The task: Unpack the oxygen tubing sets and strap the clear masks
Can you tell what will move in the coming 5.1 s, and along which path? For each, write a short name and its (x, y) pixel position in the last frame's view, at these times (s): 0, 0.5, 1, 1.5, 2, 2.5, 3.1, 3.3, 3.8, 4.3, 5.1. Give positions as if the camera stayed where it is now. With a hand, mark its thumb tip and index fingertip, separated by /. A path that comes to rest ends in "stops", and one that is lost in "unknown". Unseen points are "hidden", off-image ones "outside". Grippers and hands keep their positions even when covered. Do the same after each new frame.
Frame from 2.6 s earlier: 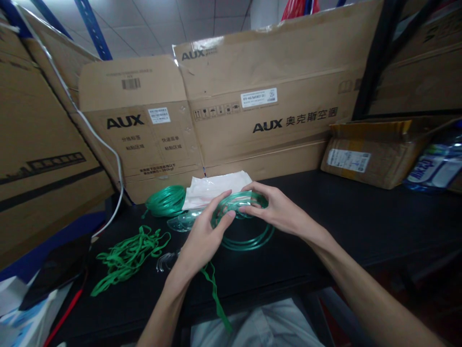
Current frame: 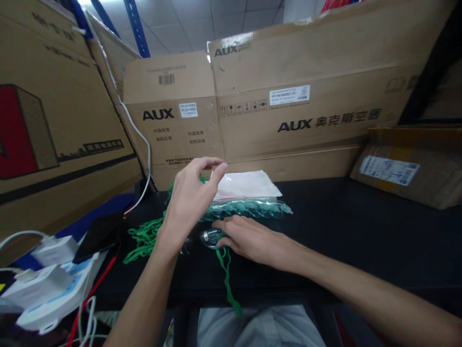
clear oxygen mask: (214, 237) (242, 207) (243, 208) (246, 208) (247, 209) (249, 208) (254, 210) (273, 189) (277, 191) (273, 194) (244, 210)
green elastic strap: (227, 278) (230, 245) (232, 242) (238, 246) (253, 245) (234, 251) (228, 252) (226, 254) (232, 241) (169, 204) hidden
curved metal nose clip: (206, 236) hidden hidden hidden hidden hidden hidden hidden hidden hidden (232, 208)
left hand: (223, 164)/(221, 165) (238, 214)/(235, 214) (236, 218)/(232, 223) (234, 218)/(231, 222) (247, 217)/(244, 225) (244, 217)/(239, 229) (249, 217)/(247, 226) (249, 221)/(246, 231) (241, 243)/(238, 247) (175, 193)/(170, 198) (234, 202)/(233, 218)
right hand: (219, 244)/(215, 229) (241, 213)/(244, 204) (245, 210)/(244, 208) (250, 210)/(252, 206) (249, 216)/(248, 207) (248, 220)/(248, 204) (254, 219)/(251, 205) (266, 199)/(267, 188) (274, 199)/(272, 187) (270, 203)/(267, 190) (240, 217)/(240, 204)

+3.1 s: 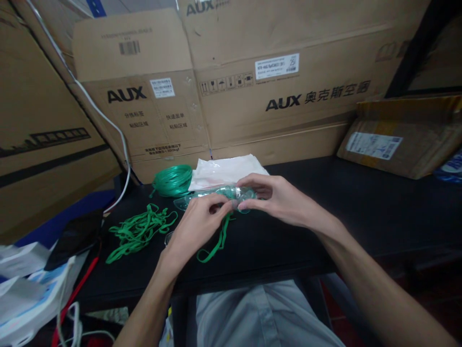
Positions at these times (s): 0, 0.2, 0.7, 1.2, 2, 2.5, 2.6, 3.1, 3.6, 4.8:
clear oxygen mask: (242, 196) (261, 172) (264, 174) (261, 178) (232, 196) (230, 202) (231, 202) (233, 197) (236, 200) (269, 198)
green elastic strap: (217, 240) (215, 242) (222, 228) (148, 197) hidden hidden hidden hidden hidden hidden
curved metal nose clip: hidden hidden hidden hidden (218, 195) (222, 198) (224, 197) (226, 188) (229, 190) (187, 237)
left hand: (236, 203)/(235, 213) (236, 208)/(234, 218) (230, 230)/(227, 234) (151, 185)/(148, 191) (218, 189)/(219, 206) (223, 198)/(226, 199) (226, 199)/(227, 198) (228, 193)/(227, 196) (232, 195)/(228, 197) (191, 240)/(189, 233)
right hand: (240, 206)/(237, 191) (253, 183)/(253, 172) (261, 182)/(259, 170) (257, 187)/(254, 174) (226, 204)/(225, 191) (228, 199)/(224, 192) (229, 198)/(222, 192) (232, 190)/(223, 185) (236, 192)/(222, 187) (264, 204)/(261, 197)

